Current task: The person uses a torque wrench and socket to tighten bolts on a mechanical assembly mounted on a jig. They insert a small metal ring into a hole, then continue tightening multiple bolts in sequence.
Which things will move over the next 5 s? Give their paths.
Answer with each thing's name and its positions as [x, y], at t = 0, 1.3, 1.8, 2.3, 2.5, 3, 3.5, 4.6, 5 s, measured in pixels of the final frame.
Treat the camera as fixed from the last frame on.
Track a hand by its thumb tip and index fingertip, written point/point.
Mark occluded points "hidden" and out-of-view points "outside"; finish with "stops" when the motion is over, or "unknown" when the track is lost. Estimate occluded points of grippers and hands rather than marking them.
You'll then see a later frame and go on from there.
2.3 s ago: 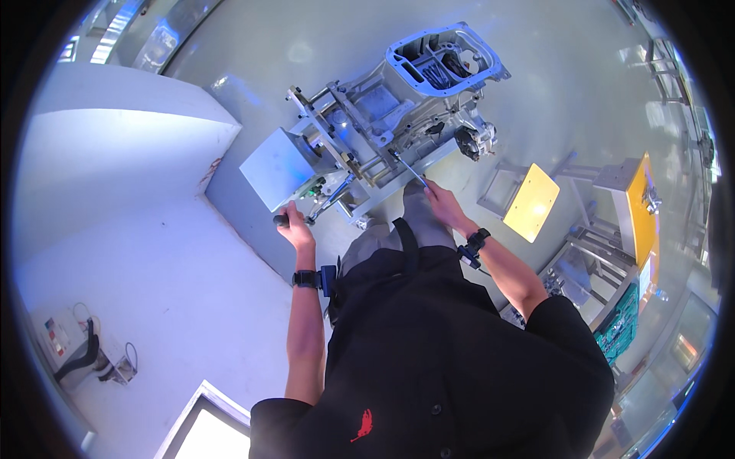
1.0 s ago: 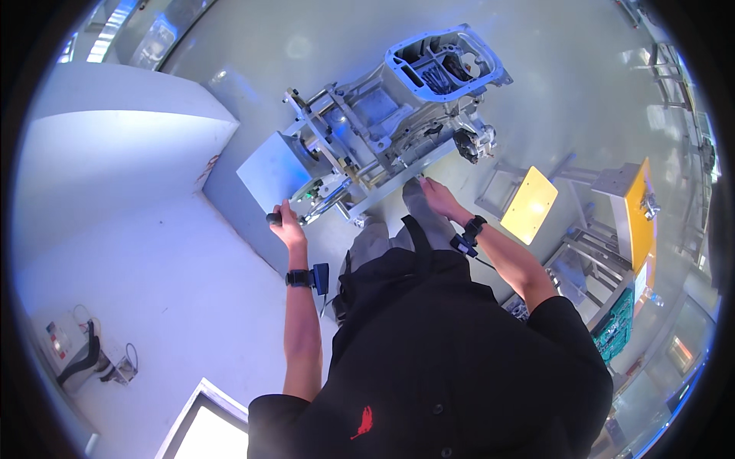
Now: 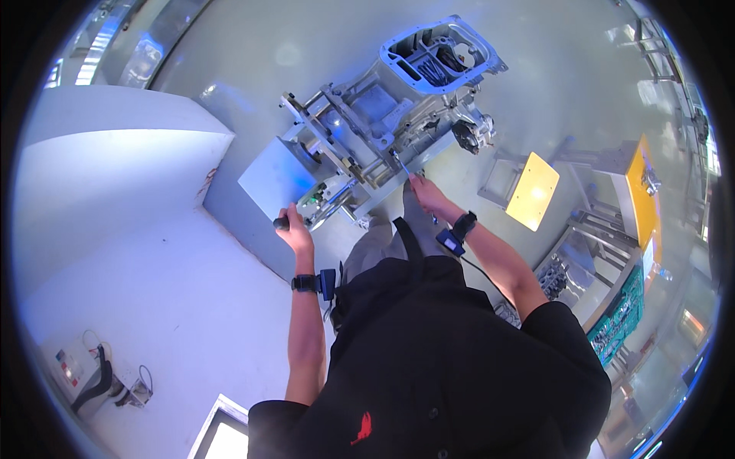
silver socket wrench: [412, 179] [409, 165] [399, 164] [411, 179] [408, 165] [399, 163] [408, 182] [403, 165] [399, 163]
right hand: [415, 172]/[414, 183] [410, 162]/[409, 166] [401, 162]/[401, 166] [395, 149]/[389, 166] [409, 157]/[404, 165] [398, 155]/[395, 163] [395, 153]/[399, 166] [402, 157]/[401, 170] [399, 158]/[396, 167]

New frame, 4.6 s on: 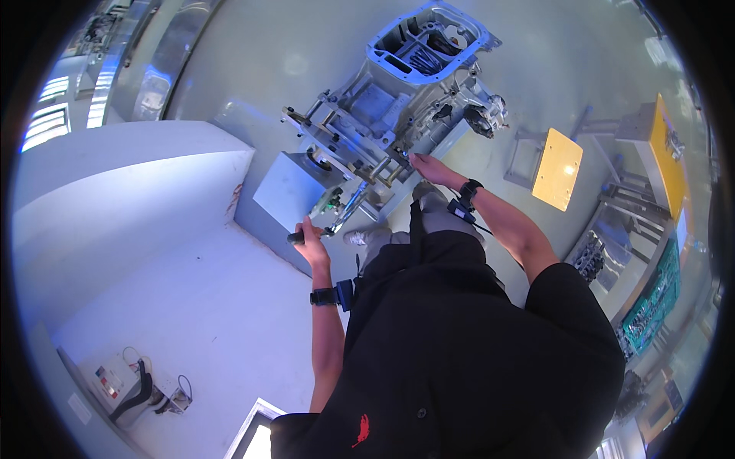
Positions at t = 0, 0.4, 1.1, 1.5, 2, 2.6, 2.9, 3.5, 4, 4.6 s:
silver socket wrench: [413, 161] [411, 159] [423, 180] [410, 158] [411, 163] [410, 160] [421, 180] [449, 150] [424, 142] [410, 184]
right hand: [411, 153]/[413, 165] [408, 154]/[409, 163] [400, 146]/[410, 161] [409, 149]/[411, 164] [409, 153]/[412, 171] [409, 154]/[409, 169] [402, 147]/[407, 163] [462, 131]/[448, 139] [430, 131]/[418, 136] [410, 194]/[419, 188]

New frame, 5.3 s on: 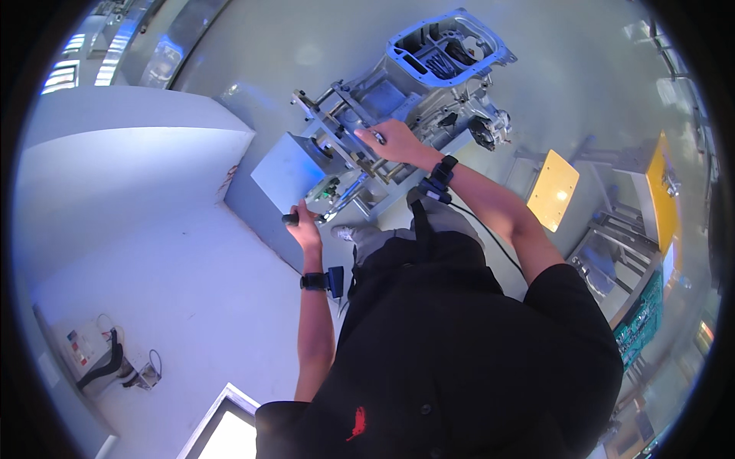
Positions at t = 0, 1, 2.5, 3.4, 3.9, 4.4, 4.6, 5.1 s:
silver socket wrench: [374, 135] [415, 161] [430, 167] [450, 137] [431, 168] [439, 167] [439, 162] [443, 156]
right hand: [361, 131]/[375, 141] [413, 148]/[410, 147] [430, 170]/[421, 155] [442, 129]/[438, 129] [429, 166]/[423, 165] [420, 152]/[420, 161] [421, 147]/[421, 159] [443, 153]/[445, 154]

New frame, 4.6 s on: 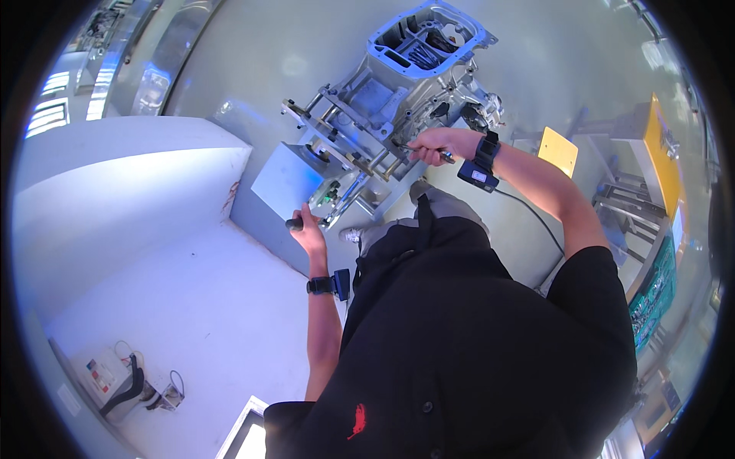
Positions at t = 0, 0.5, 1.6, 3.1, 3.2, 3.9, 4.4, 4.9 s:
silver socket wrench: [433, 154] [437, 148] [434, 130] [429, 159] [427, 158] [411, 132] [425, 131] [436, 116]
right hand: [414, 141]/[415, 153] [437, 144]/[440, 145] [434, 130]/[441, 138] [426, 160]/[431, 155] [424, 161]/[430, 156] [396, 124]/[405, 132] [416, 127]/[419, 141] [441, 120]/[445, 125]

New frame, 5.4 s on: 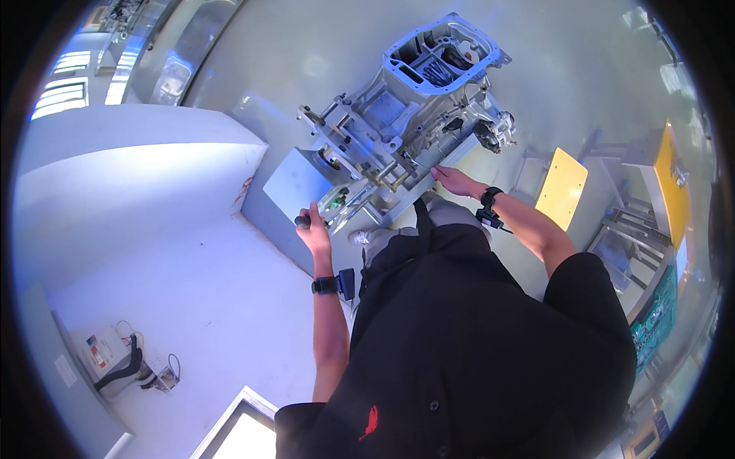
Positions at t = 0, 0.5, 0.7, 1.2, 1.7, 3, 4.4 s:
silver socket wrench: [434, 171] [435, 171] [433, 158] [444, 170] [463, 154] [449, 171] [427, 164]
left hand: [314, 202]/[319, 217] [320, 199]/[325, 213] [324, 197]/[326, 211] [330, 208]/[327, 192] [331, 212]/[332, 189] [328, 206]/[328, 187] [327, 205]/[326, 187]
right hand: [436, 168]/[435, 172] [434, 166]/[441, 181] [426, 156]/[446, 160] [413, 158]/[418, 166] [433, 148]/[441, 155] [423, 157]/[428, 171] [421, 161]/[422, 153]

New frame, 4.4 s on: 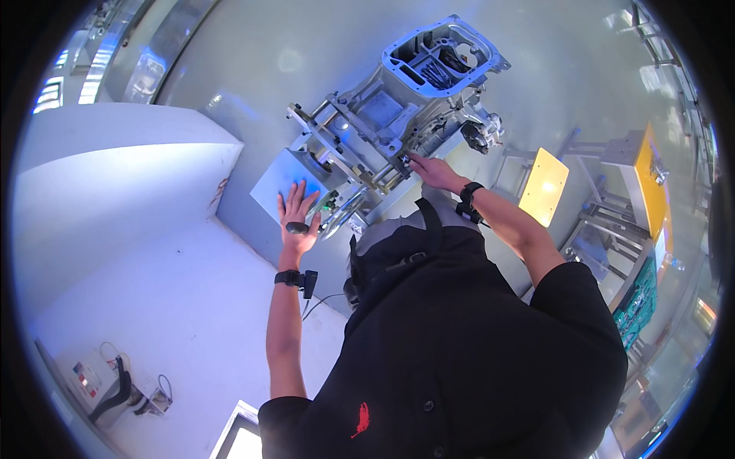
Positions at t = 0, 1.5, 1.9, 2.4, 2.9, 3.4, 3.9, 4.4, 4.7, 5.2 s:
right hand: [414, 163]/[413, 154] [406, 153]/[401, 156] [406, 155]/[403, 149] [399, 164]/[407, 150] [406, 156]/[413, 161] [417, 157]/[421, 157] [409, 159]/[410, 153] [403, 155]/[410, 168] [416, 154]/[421, 156] [409, 160]/[411, 153]

